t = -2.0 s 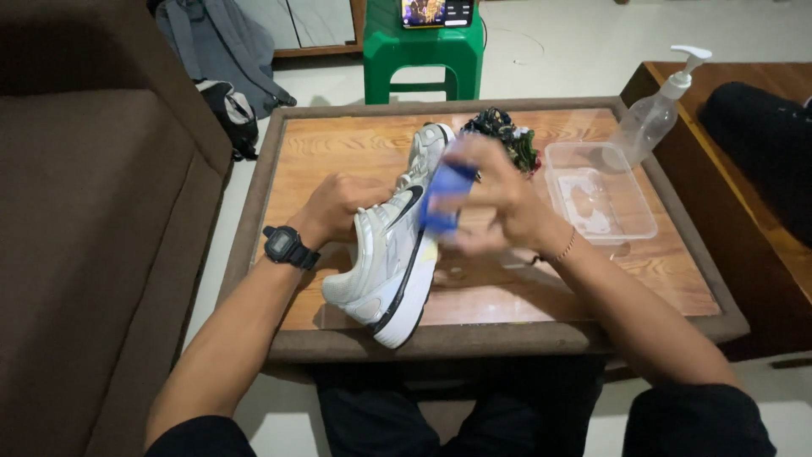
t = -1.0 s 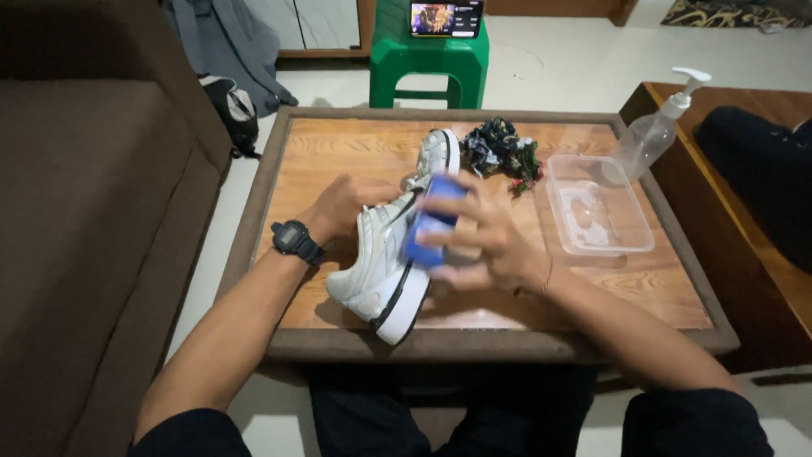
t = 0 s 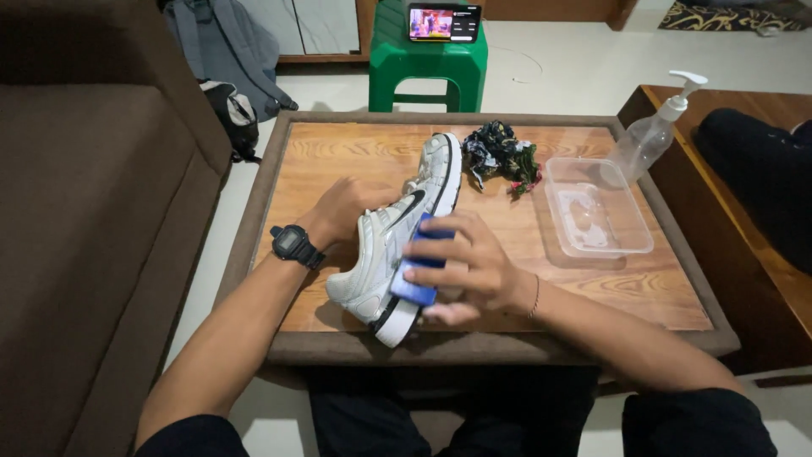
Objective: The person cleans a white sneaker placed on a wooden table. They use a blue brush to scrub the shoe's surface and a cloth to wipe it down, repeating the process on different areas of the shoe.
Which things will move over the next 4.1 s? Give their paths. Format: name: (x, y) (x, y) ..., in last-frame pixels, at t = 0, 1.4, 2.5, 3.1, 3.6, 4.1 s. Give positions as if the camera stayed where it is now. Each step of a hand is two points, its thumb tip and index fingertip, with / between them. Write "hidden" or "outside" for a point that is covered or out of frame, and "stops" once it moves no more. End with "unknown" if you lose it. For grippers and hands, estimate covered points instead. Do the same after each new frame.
blue scrub brush: (421, 260) (418, 302) (419, 268) (430, 288) (432, 280) (434, 270)
right hand: (423, 324)/(403, 291) (452, 361)/(399, 312) (443, 341)/(402, 297) (465, 346)/(414, 301) (451, 326)/(419, 291) (441, 318)/(418, 282)

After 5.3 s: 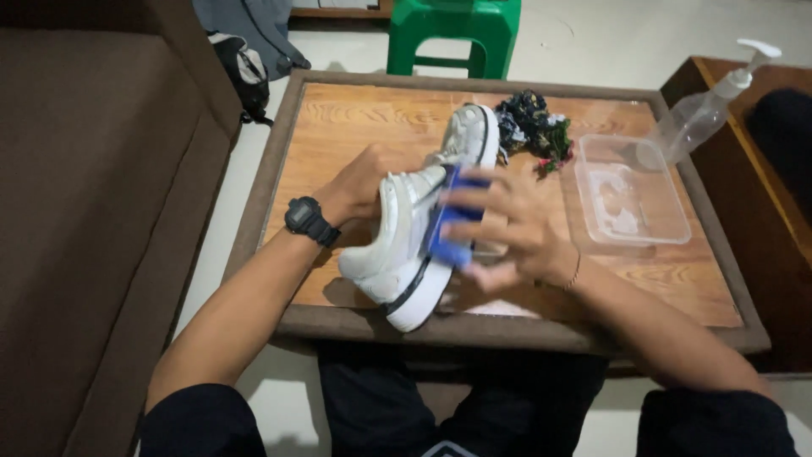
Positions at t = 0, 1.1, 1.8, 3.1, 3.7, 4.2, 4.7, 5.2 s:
white sneaker with black swoosh: (414, 218) (415, 231) (416, 247) (421, 256) (423, 253) (422, 248) (414, 242) (411, 238)
blue scrub brush: (457, 216) (495, 152) (495, 143) (524, 154) (521, 142) (511, 145) (474, 212) (453, 229)
left hand: (422, 196)/(415, 189) (419, 210)/(426, 200) (419, 214)/(413, 208) (421, 229)/(441, 216) (420, 232)/(440, 218) (421, 226)/(444, 209) (413, 218)/(435, 201) (411, 222)/(436, 203)
right hand: (459, 281)/(436, 243) (482, 217)/(467, 181) (490, 195)/(483, 167) (521, 176)/(508, 147) (520, 174)/(506, 142) (511, 177)/(504, 146) (481, 260)/(467, 225) (453, 294)/(438, 260)

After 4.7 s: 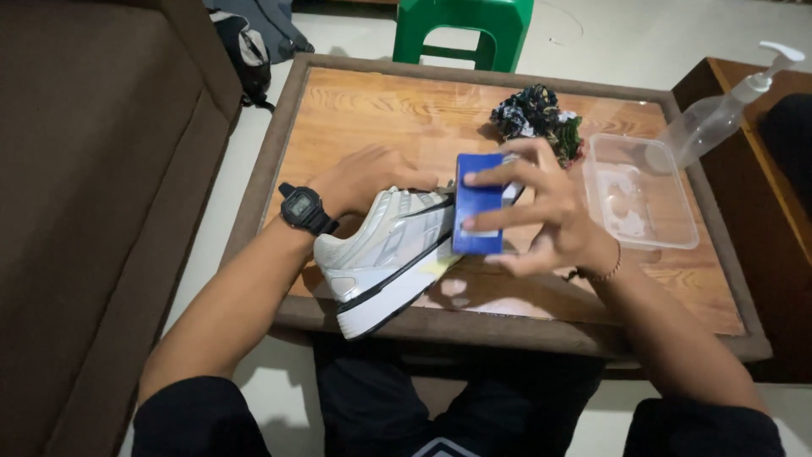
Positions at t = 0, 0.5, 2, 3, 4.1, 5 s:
white sneaker with black swoosh: (415, 232) (412, 228) (427, 227) (429, 231) (434, 195) (460, 236)
blue scrub brush: (478, 203) (457, 220) (431, 273) (435, 300) (469, 272) (462, 317)
left hand: (414, 207)/(438, 190) (412, 211)/(439, 192) (418, 209)/(432, 194) (419, 213)/(440, 193) (391, 191)/(378, 156) (408, 263)/(392, 273)
right hand: (485, 253)/(471, 217) (454, 288)/(440, 252) (462, 307)/(412, 281) (465, 316)/(421, 297) (456, 295)/(452, 282) (456, 353)/(446, 336)

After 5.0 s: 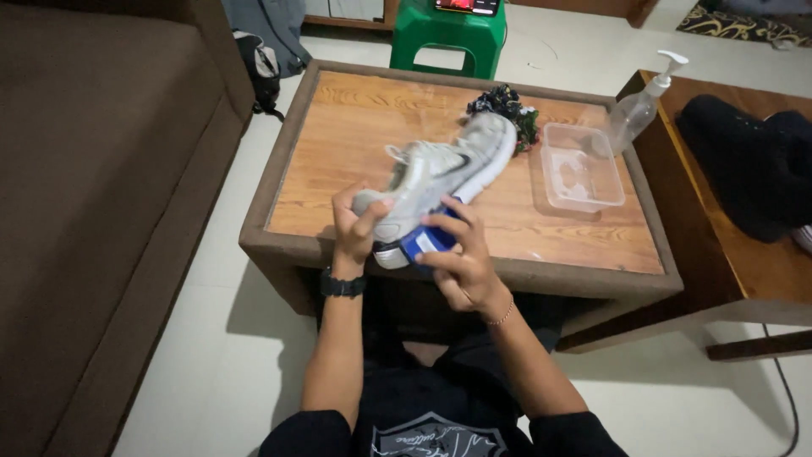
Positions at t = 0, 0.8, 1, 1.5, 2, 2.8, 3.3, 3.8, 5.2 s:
white sneaker with black swoosh: (435, 182) (434, 199) (430, 205) (431, 219) (439, 210) (433, 213) (429, 209) (430, 213) (433, 234)
blue scrub brush: (434, 236) (446, 248) (462, 235) (424, 271) (414, 283) (426, 252) (450, 228) (444, 231) (520, 197)
left hand: (394, 201)/(381, 212) (384, 210)/(371, 225) (382, 223)/(369, 240) (378, 237)/(367, 248) (380, 222)/(371, 238) (382, 225)/(368, 239) (382, 222)/(369, 237) (378, 224)/(365, 239) (379, 230)/(366, 244)
right hand: (428, 264)/(422, 251) (436, 264)/(445, 239) (429, 275)/(444, 238) (409, 297)/(410, 263) (402, 298)/(408, 262) (415, 269)/(418, 235) (422, 258)/(432, 227) (405, 264)/(411, 242) (508, 221)/(504, 191)

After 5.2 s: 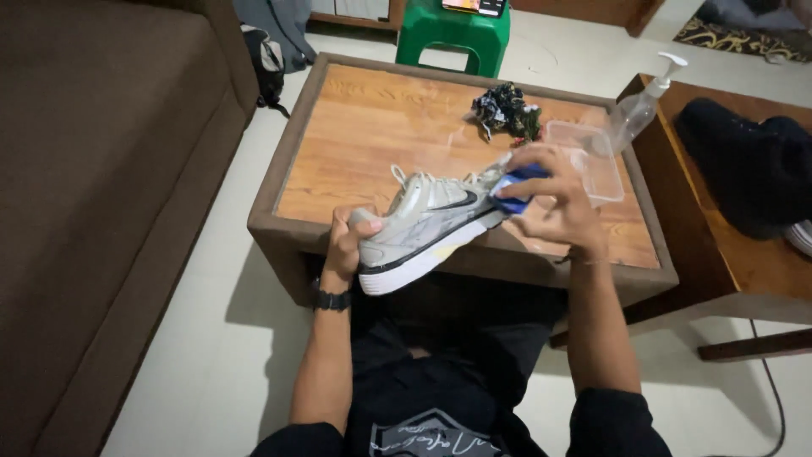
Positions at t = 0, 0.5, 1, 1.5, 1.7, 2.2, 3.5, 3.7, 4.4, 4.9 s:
white sneaker with black swoosh: (434, 222) (437, 218) (435, 214) (440, 206) (442, 206) (443, 200) (433, 199) (432, 206) (437, 202) (438, 199)
blue scrub brush: (519, 188) (528, 180) (528, 170) (408, 258) (408, 257) (397, 238) (448, 215) (467, 195) (437, 229) (428, 230)
left hand: (382, 217)/(368, 231) (380, 216)/(369, 230) (381, 216)/(371, 227) (377, 215)/(374, 231) (371, 209)/(371, 231) (351, 192)/(367, 211) (357, 185)/(368, 220) (358, 184)/(370, 221) (366, 194)/(373, 227) (366, 202)/(375, 225)
right hand: (507, 210)/(503, 182) (528, 179)/(508, 174) (504, 195)/(503, 167) (380, 290)/(380, 264) (385, 287)/(385, 261) (378, 278)/(370, 248) (438, 240)/(430, 216) (454, 224)/(445, 201) (413, 275)/(406, 253) (413, 277)/(402, 253)

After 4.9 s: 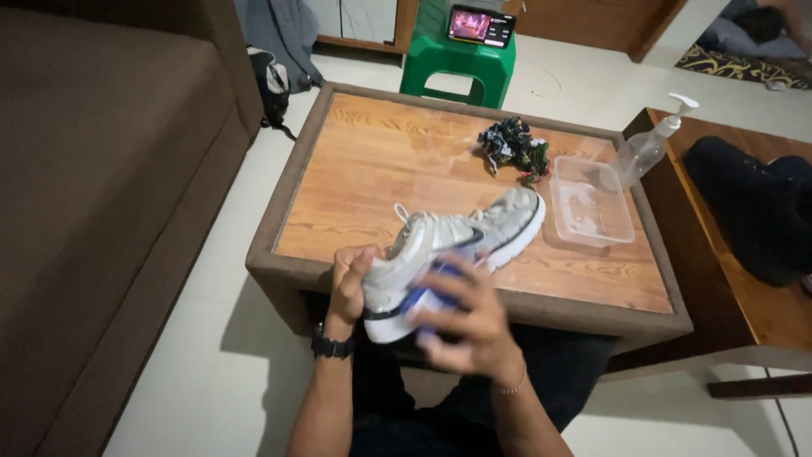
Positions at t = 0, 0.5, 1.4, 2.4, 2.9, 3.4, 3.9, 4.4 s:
blue scrub brush: (435, 291) (423, 306) (434, 290) (433, 294) (451, 269) (455, 271) (443, 287) (428, 303)
left hand: (370, 254)/(378, 277) (371, 252)/(375, 276) (372, 246)/(377, 280) (370, 241)/(370, 277) (366, 238)/(372, 271) (363, 236)/(370, 268) (371, 240)/(374, 271) (372, 241)/(373, 273)
right hand: (418, 341)/(407, 317) (414, 348)/(400, 326) (410, 340)/(403, 316) (408, 336)/(398, 310) (417, 315)/(411, 286) (416, 317)/(413, 292) (413, 322)/(410, 298) (402, 329)/(401, 303)

